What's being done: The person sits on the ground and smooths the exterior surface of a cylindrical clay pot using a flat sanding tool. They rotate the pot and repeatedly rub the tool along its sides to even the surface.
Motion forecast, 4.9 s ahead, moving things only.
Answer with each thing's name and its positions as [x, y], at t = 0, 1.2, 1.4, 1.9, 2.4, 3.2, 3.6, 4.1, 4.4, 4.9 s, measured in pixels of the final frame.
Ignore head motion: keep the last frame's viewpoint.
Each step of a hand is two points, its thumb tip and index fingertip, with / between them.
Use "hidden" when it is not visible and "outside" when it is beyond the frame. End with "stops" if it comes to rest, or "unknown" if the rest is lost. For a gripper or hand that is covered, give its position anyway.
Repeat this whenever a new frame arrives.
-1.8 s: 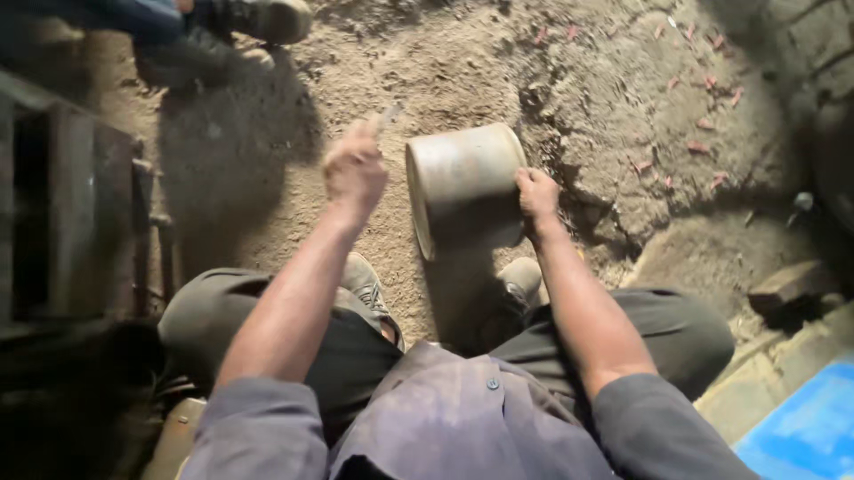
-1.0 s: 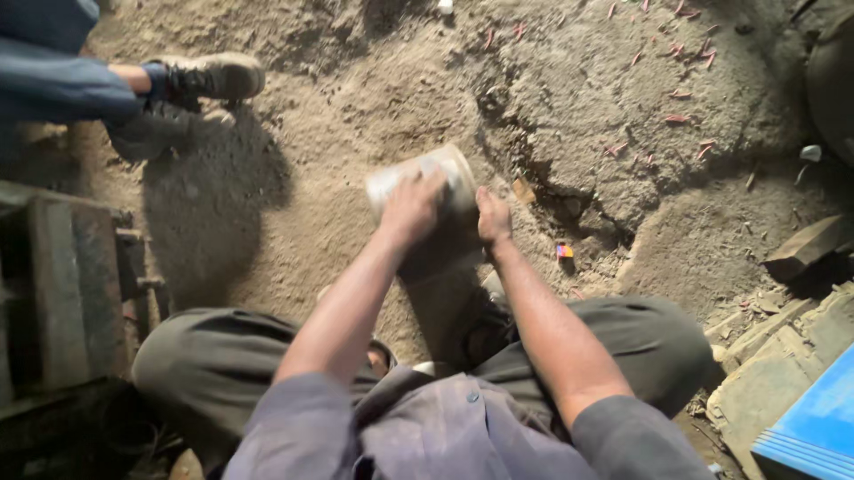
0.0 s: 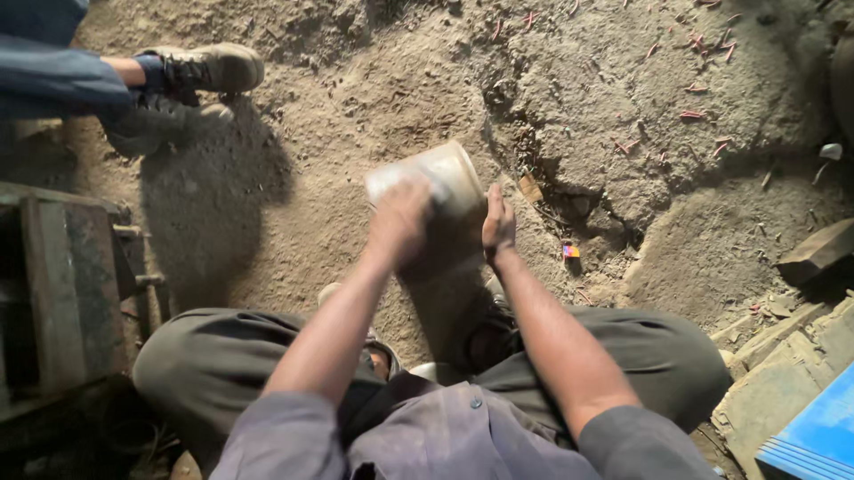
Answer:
flat gray sanding pad: [419, 191] [406, 194] [417, 206] [376, 184] [375, 197] [390, 218] [377, 179] [375, 194] [383, 216] [388, 216]
left hand: [429, 210]/[433, 189] [412, 210]/[418, 204] [419, 212]/[426, 192] [389, 208]/[387, 187] [389, 208]/[381, 189] [411, 227]/[383, 199] [383, 174]/[375, 165] [386, 193]/[369, 172] [391, 210]/[376, 191] [384, 186]/[368, 171]
right hand: [498, 192]/[484, 199] [486, 190]/[479, 205] [483, 190]/[479, 204] [476, 179]/[471, 189] [474, 184]/[473, 196] [470, 174]/[469, 186] stops

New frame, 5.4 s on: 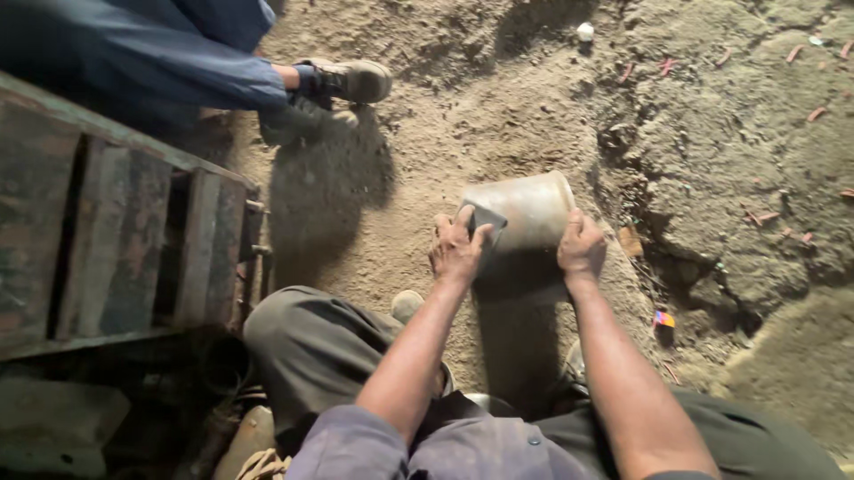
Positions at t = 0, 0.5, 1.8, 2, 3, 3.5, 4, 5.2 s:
flat gray sanding pad: [482, 224] [474, 231] [469, 216] [480, 239] [484, 247] [489, 249] [504, 253] [541, 232]
left hand: [489, 233]/[471, 211] [476, 227]/[468, 208] [477, 199]/[468, 197] [488, 220]/[474, 201] [480, 294]/[492, 219] [503, 274]/[491, 236] [524, 248]/[503, 207] [547, 237]/[545, 200]
right hand: [570, 203]/[564, 220] [570, 201]/[565, 219] [570, 206]/[565, 223] [571, 207]/[566, 222] [571, 207]/[568, 226] [571, 209]/[568, 228] [571, 210]/[567, 229] [574, 229]/[567, 235]

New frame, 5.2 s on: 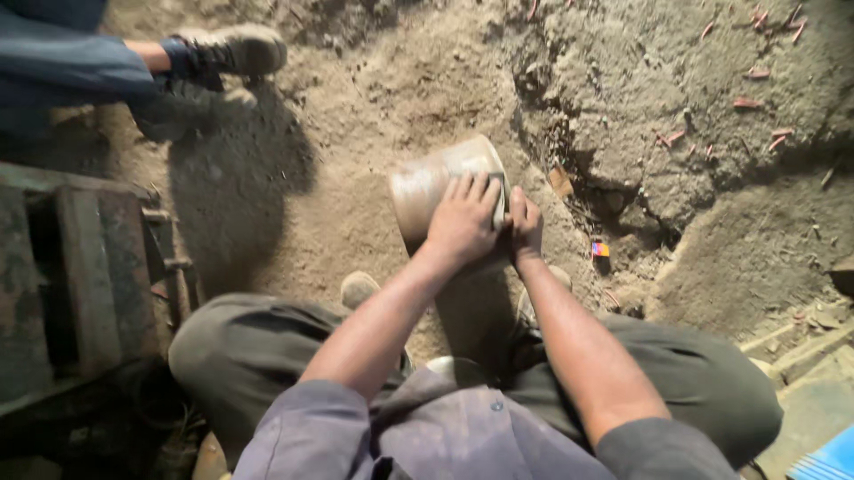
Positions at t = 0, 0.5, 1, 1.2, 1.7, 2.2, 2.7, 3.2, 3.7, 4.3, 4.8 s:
cylindrical clay pot: [454, 204] [453, 202] [455, 203] [457, 207] [458, 213] [456, 209] [459, 225] [445, 216] [443, 194] [456, 191] [453, 195]
flat gray sanding pad: [484, 199] [472, 200] [445, 183] [444, 172] [445, 188] [407, 188] [391, 198] [379, 207] [406, 231] [414, 180] [422, 193]
left hand: [491, 203]/[485, 165] [477, 199]/[476, 169] [465, 187]/[458, 183] [452, 180]/[449, 172] [446, 205]/[447, 196] [420, 202]/[415, 181] [397, 185]/[384, 174] [392, 214]/[376, 196] [417, 234]/[399, 204] [433, 195]/[416, 164] [444, 202]/[430, 175]
right hand: [517, 191]/[511, 197] [519, 192]/[507, 202] [517, 186]/[508, 201] [517, 184]/[507, 198] [517, 184]/[510, 201] [518, 188]/[513, 206] [529, 197]/[523, 211] [502, 180]/[504, 189] [509, 164]/[502, 185] [513, 161]/[504, 181] [511, 170]/[503, 188]

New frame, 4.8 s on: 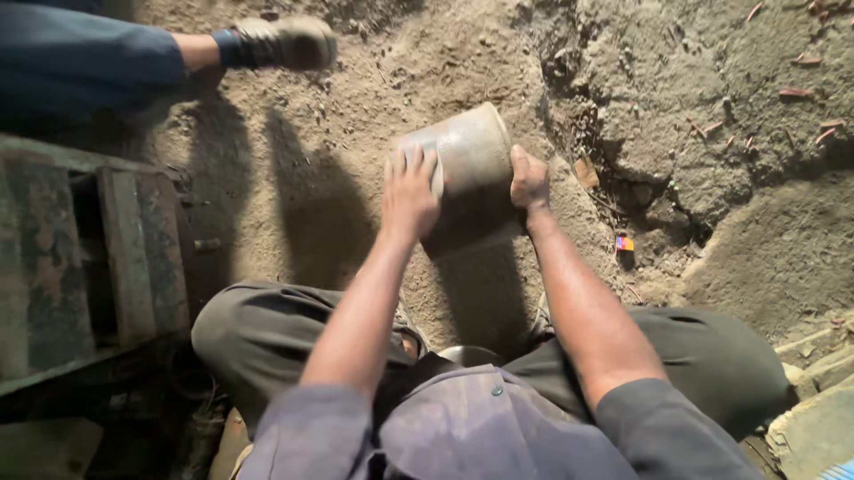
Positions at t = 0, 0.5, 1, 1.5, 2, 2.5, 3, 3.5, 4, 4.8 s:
flat gray sanding pad: [427, 173] [436, 138] [454, 153] [476, 186] [465, 192] [461, 156] [462, 128] [460, 135] [474, 162] [417, 133]
left hand: [448, 182]/[436, 156] [460, 161]/[444, 150] [476, 167]/[464, 143] [473, 174]/[470, 151] [469, 177]/[461, 153] [475, 164]/[468, 143] [471, 148]/[471, 135] [469, 148]/[466, 140] [470, 159]/[469, 134] [430, 143]/[427, 134]

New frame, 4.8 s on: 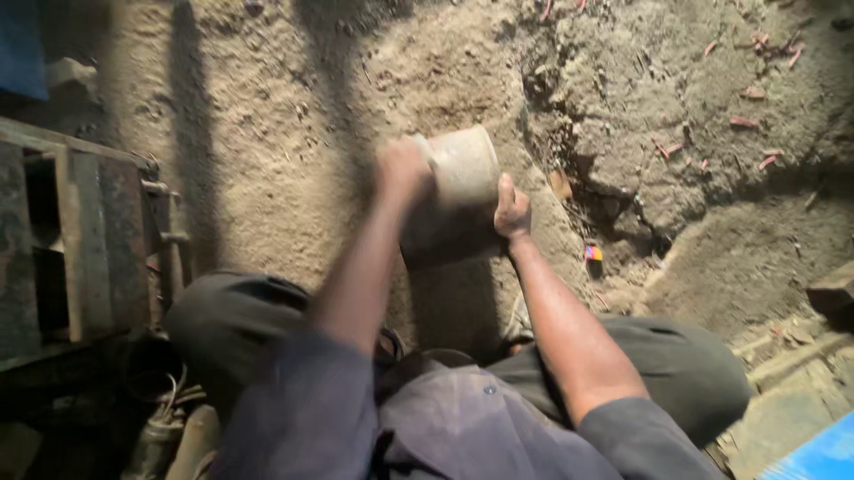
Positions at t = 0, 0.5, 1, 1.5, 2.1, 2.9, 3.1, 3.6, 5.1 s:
cylindrical clay pot: [447, 196] [449, 202] [444, 207] [449, 205] [442, 200] [445, 215] [435, 204] [439, 211] [448, 215]
flat gray sanding pad: [415, 155] [409, 180] [397, 192] [426, 230] [449, 241] [450, 199] [449, 210] [443, 210] [381, 185]
left hand: [428, 166]/[424, 156] [426, 181]/[419, 158] [415, 201]/[401, 169] [424, 233]/[419, 198] [451, 240]/[454, 207] [444, 214]/[447, 191] [445, 220]/[447, 194] [439, 221]/[440, 194] [391, 208]/[380, 178]
right hand: [506, 182]/[501, 199] [501, 176]/[497, 186] [500, 163]/[496, 185] [493, 155]/[492, 179] [493, 158]/[494, 179] [498, 183]/[499, 200] [501, 189]/[503, 203] [507, 195]/[506, 207] [501, 181]/[503, 204]

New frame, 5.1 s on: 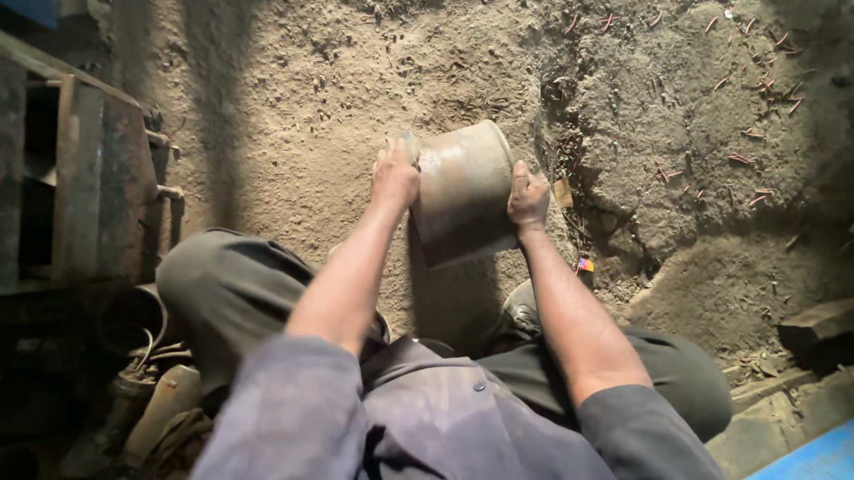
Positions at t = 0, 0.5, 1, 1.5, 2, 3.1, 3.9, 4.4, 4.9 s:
cylindrical clay pot: [462, 193] [474, 188] [466, 176] [471, 190] [469, 186] stops
flat gray sanding pad: [407, 151] [430, 143] [429, 172] [437, 193] [432, 175] [438, 191] [427, 150] [435, 159] [465, 176]
left hand: [414, 175]/[406, 144] [441, 153]/[423, 125] [455, 191]/[438, 156] [447, 185]/[435, 171] [435, 148]/[421, 139] [446, 165]/[438, 161] [438, 141]/[428, 141] [452, 152]/[440, 148] [473, 162]/[464, 161]
right hand: [521, 165]/[516, 189] [529, 166]/[521, 185] [530, 171]/[518, 191] [523, 153]/[520, 168] [523, 154]/[518, 171] stops

